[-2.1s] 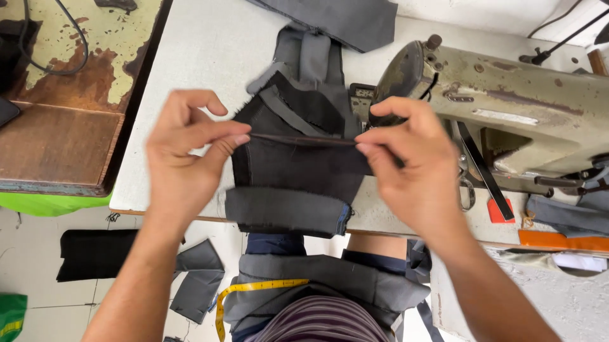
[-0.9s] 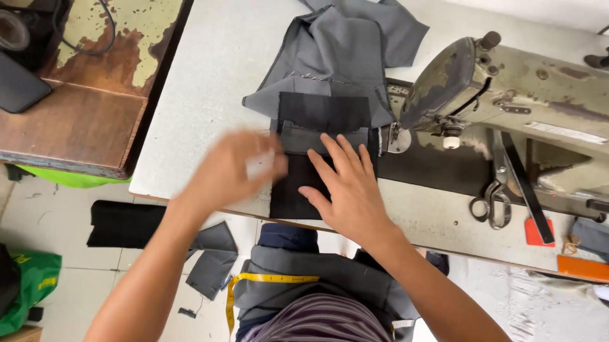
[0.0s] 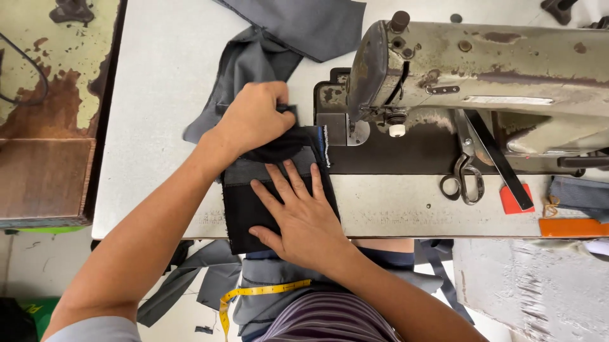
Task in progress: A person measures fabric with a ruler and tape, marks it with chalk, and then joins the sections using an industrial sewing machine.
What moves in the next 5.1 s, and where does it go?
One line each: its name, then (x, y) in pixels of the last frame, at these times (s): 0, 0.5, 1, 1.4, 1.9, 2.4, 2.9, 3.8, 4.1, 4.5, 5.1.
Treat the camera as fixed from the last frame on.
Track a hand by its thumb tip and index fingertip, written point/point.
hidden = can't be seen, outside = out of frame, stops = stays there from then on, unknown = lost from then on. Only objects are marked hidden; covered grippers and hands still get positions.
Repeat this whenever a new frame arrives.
gray trouser panel with black pocket: (271, 138) (276, 140) (284, 137) (282, 139) (286, 135) (285, 136) (283, 139) (275, 136) (277, 135) (274, 135) (292, 144)
left hand: (284, 114)/(278, 112) (298, 171)/(284, 139) (316, 128)/(309, 136) (312, 174)/(310, 182) (308, 167)/(301, 161) (309, 158)/(298, 153) (307, 148)/(286, 154) (314, 137)/(318, 133) (310, 126)/(308, 127) (304, 126)/(303, 119) (334, 140)/(335, 128)
right hand: (250, 229)/(254, 182) (252, 230)/(255, 182) (254, 229)/(260, 183) (255, 232)/(258, 182) (256, 230)/(261, 182) (260, 229)/(261, 185) (257, 230)/(258, 188) (255, 229)/(258, 186) (256, 229)/(259, 186) (257, 229)/(262, 185) (288, 267)/(291, 231)

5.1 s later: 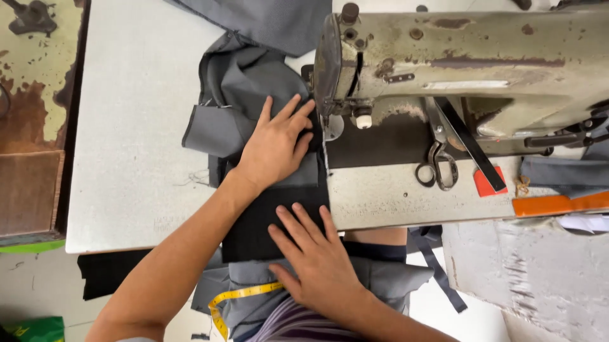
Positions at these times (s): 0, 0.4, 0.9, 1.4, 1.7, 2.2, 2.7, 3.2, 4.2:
gray trouser panel with black pocket: (266, 141) (277, 138) (277, 154) (272, 157) (276, 158) (277, 157) (273, 153) (274, 152) (273, 143)
left hand: (309, 134)/(310, 122) (319, 130)/(318, 116) (320, 131)/(321, 110) (317, 141)/(319, 122) (318, 135)/(317, 132) (317, 136)/(313, 139) (316, 133)/(313, 134) (319, 151)/(324, 144) (320, 166)/(322, 137)
right hand: (270, 264)/(271, 228) (319, 287)/(314, 267) (332, 241)/(326, 254) (327, 256)/(324, 274) (331, 256)/(324, 272) (330, 256)/(323, 271) (318, 182)/(326, 146) (312, 182)/(322, 147) (343, 112)/(354, 105)

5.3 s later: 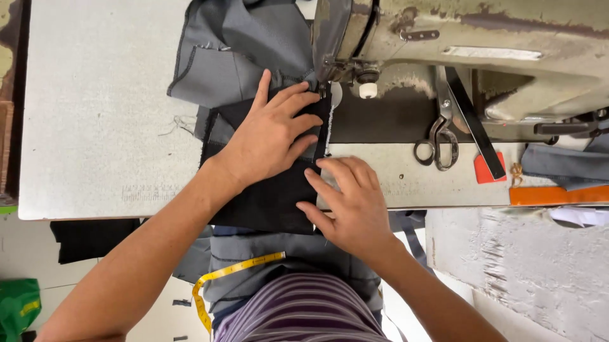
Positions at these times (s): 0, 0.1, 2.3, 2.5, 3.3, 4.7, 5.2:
gray trouser panel with black pocket: (265, 112) (264, 116) (273, 92) (272, 85) (273, 39) (271, 5) outside
left hand: (313, 137)/(317, 124) (313, 131)/(314, 127) (323, 146)/(324, 95) (332, 139)/(322, 89) (331, 138)/(323, 72) (324, 87)/(319, 19) (304, 82)/(332, 42)

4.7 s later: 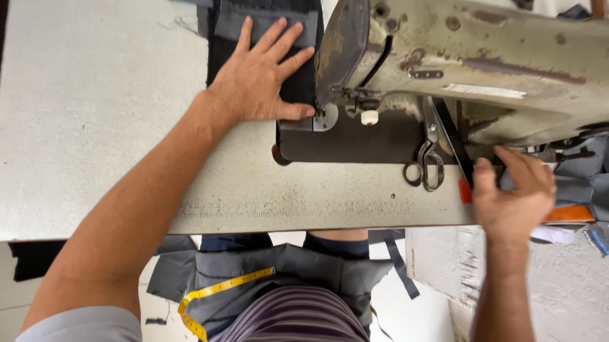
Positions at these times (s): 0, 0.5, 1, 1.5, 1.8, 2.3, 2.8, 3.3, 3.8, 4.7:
gray trouser panel with black pocket: (265, 33) (266, 23) (146, 8) (124, 156) (174, 201) (262, 249) (268, 232) (261, 211) (260, 209) (259, 192)
left hand: (314, 115)/(311, 48) (295, 109)/(323, 72) (239, 47)/outside (245, 141)/(250, 105) (276, 153)/(233, 119) (309, 180)/(283, 134) (317, 178)/(310, 140) (322, 153)/(308, 103) (324, 153)/(312, 101) (325, 136)/(313, 84)

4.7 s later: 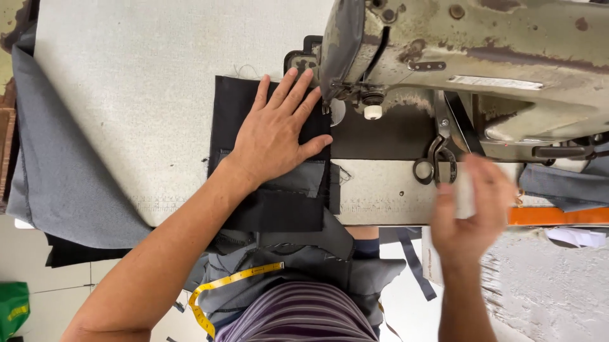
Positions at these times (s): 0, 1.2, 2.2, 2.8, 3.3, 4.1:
gray trouser panel with black pocket: (266, 195) (259, 196) (266, 181) (264, 177) (263, 180) (265, 164)
left hand: (332, 139)/(320, 86) (304, 175)/(307, 138) (320, 212)/(314, 184) (317, 209)/(310, 185) (316, 203)/(313, 177) (311, 163)/(313, 144)
right hand: (449, 184)/(463, 162) (308, 210)/(314, 173) (357, 180)/(358, 172) (324, 176)/(322, 177) (327, 262)/(327, 269) (330, 185)/(318, 160)

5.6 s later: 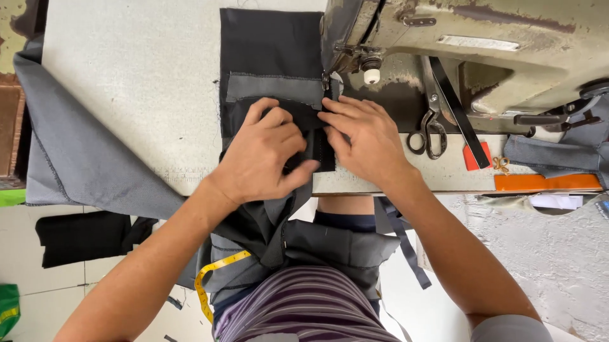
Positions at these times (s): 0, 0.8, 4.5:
gray trouser panel with black pocket: (269, 128) (271, 126) (213, 80)
left hand: (318, 161)/(299, 152) (310, 141)/(318, 120) (243, 23)/outside
right hand: (327, 126)/(320, 118) (338, 165)/(340, 134) (445, 134)/(449, 115)

